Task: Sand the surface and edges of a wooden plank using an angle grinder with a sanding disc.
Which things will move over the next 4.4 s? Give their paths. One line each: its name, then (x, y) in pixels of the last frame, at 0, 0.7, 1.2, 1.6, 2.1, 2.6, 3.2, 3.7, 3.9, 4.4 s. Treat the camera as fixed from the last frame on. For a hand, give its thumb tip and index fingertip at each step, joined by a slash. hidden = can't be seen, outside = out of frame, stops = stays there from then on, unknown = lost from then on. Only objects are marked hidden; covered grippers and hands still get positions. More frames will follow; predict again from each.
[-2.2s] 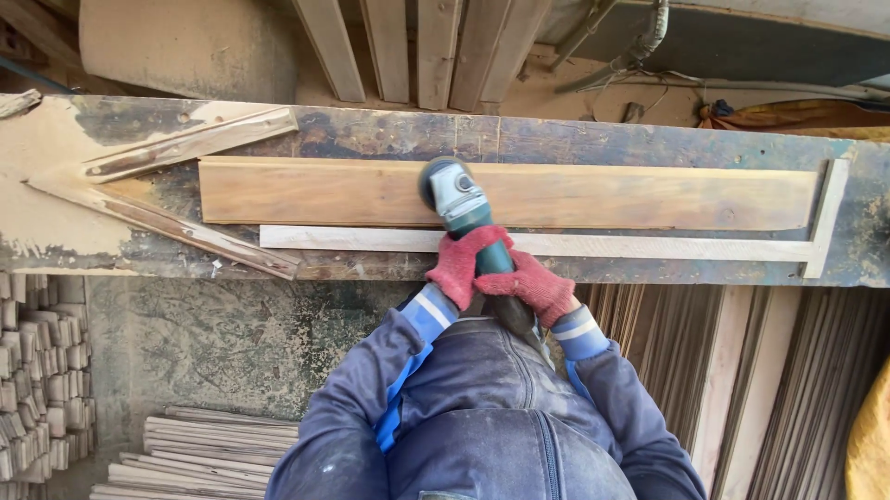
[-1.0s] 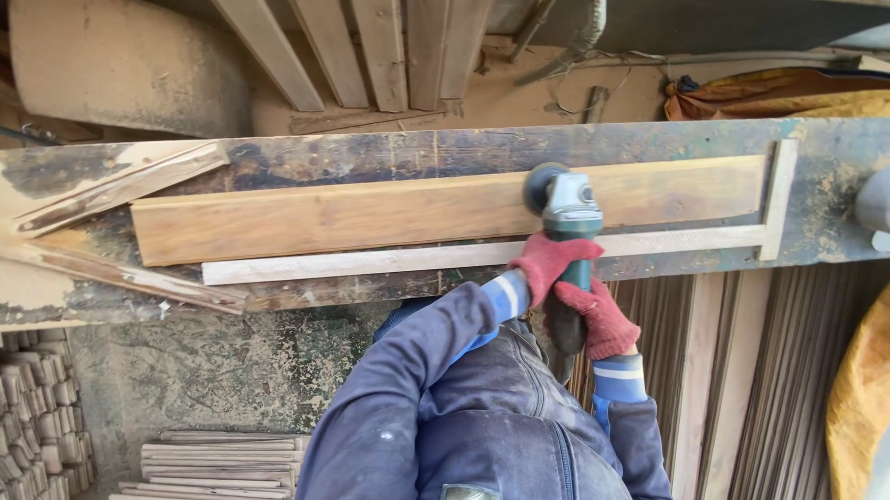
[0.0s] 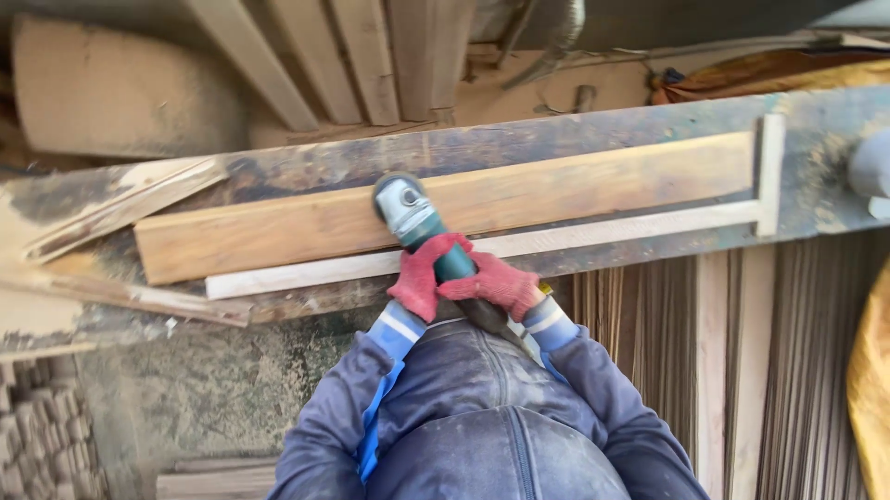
teal angle grinder with sanding disc: (432, 242) (705, 199) (657, 197) (527, 220) (500, 247) (661, 235) (514, 234) (518, 249) (501, 254) (552, 245)
left hand: (457, 232)/(455, 233) (751, 208)/(712, 201) (686, 201)/(660, 197) (561, 214)/(540, 214) (536, 241)/(519, 240) (687, 246)/(661, 236) (549, 227)/(528, 223) (554, 238)/(534, 235) (541, 241)/(517, 240) (588, 238)/(570, 233)
right hand: (436, 289)/(446, 271) (702, 230)/(679, 239) (644, 241)/(646, 234) (529, 271)/(533, 261) (512, 304)/(516, 283) (650, 292)/(650, 280) (528, 291)/(529, 271) (522, 308)/(528, 288) (510, 312)/(515, 292) (556, 302)/(558, 284)

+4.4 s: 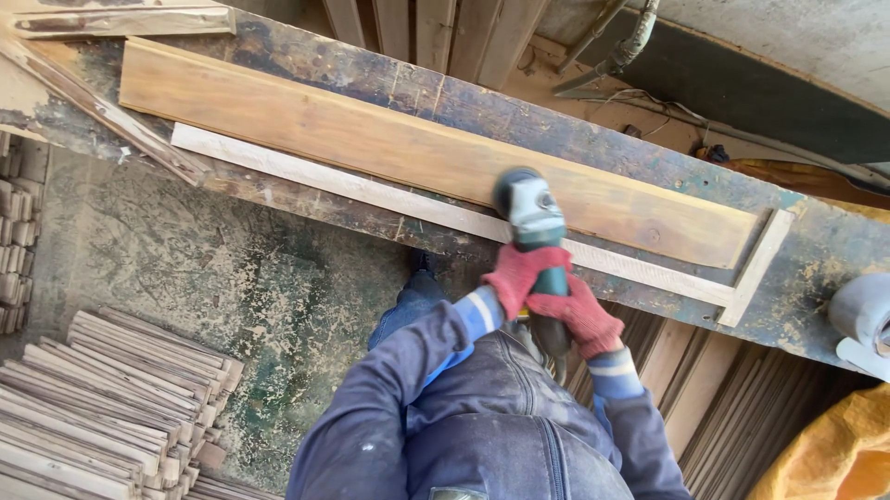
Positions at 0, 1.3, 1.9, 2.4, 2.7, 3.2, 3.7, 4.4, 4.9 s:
teal angle grinder with sanding disc: (540, 246) (529, 235) (496, 220) (570, 260) (501, 225) (696, 272) (610, 247) (735, 279) (671, 269)
left hand: (577, 254)/(564, 244) (568, 244)/(551, 238) (532, 221)/(521, 221) (611, 275)/(584, 262) (519, 217)/(526, 224) (734, 286)/(706, 280) (651, 258)/(618, 249) (773, 300)/(740, 291) (714, 288)/(686, 279)
right hand: (517, 301)/(529, 287) (515, 292)/(528, 279) (484, 279)/(498, 262) (542, 309)/(552, 293) (495, 278)/(501, 258) (661, 306)/(663, 300) (594, 301)/(594, 281) (695, 310)/(688, 305) (649, 321)/(648, 308)

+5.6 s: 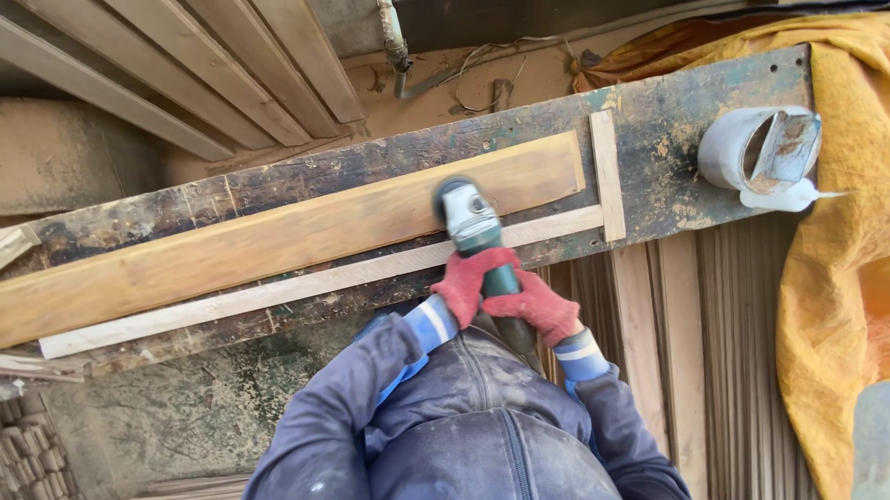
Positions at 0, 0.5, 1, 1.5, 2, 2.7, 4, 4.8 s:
teal angle grinder with sanding disc: (484, 247) (510, 243) (603, 221) (454, 241) (533, 206) (582, 197) (596, 200) (408, 256)
left hand: (520, 249)/(504, 245) (542, 251)/(532, 247) (634, 227)/(614, 222) (482, 234)/(477, 228) (563, 209)/(550, 206) (617, 205)/(590, 196) (633, 200)/(608, 200) (435, 241)/(420, 249)
right hand: (480, 308)/(488, 286) (507, 302)/(514, 284) (587, 272)/(596, 265) (478, 290)/(478, 267) (530, 258)/(536, 251) (570, 247)/(583, 243) (575, 246)/(585, 243) (415, 310)/(426, 286)

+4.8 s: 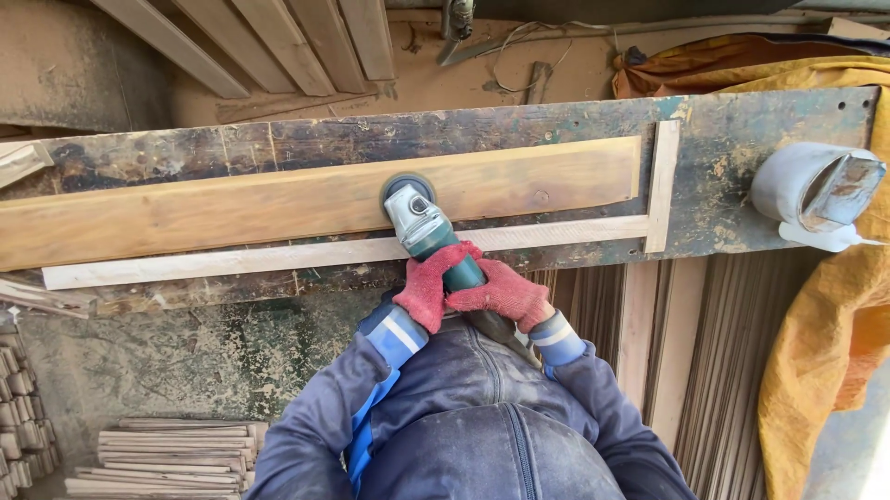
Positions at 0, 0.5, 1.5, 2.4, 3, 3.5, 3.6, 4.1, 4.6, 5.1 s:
teal angle grinder with sanding disc: (441, 247) (611, 240) (389, 253) (584, 219) (768, 215) (725, 183) (716, 174) (701, 141) (685, 152) (723, 158)
left hand: (475, 237)/(451, 240) (635, 253)/(617, 239) (427, 253)/(418, 243) (610, 240)/(592, 226) (792, 253)/(759, 207) (729, 223)/(723, 198) (732, 210)/(711, 188) (700, 178)/(659, 153) (685, 187)/(653, 149) (512, 212)/(509, 204)
right hand: (442, 303)/(452, 279) (581, 291)/(587, 280) (400, 308)/(412, 289) (556, 275)/(566, 264) (631, 302)/(669, 245) (684, 272)/(638, 244) (682, 248)/(649, 227) (647, 199)/(686, 186) (632, 208)/(664, 197) (611, 190)/(635, 168)

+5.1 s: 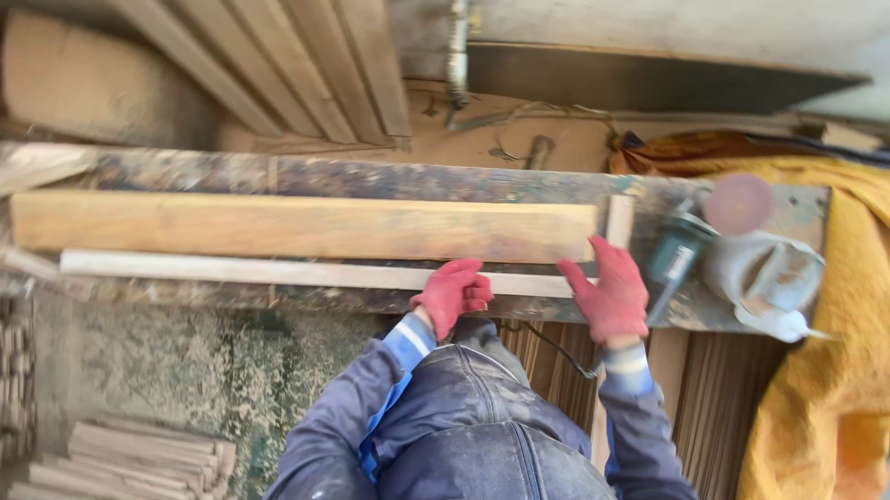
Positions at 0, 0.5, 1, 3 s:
long golden-brown wooden plank: (306, 228) (359, 228) (344, 239) (431, 320)
left hand: (478, 269)/(479, 262) (409, 291)/(415, 279) (342, 265)/(383, 261) (387, 391)/(389, 386)
right hand: (567, 261)/(594, 243) (498, 207)/(528, 203) (464, 195)/(502, 207) unknown

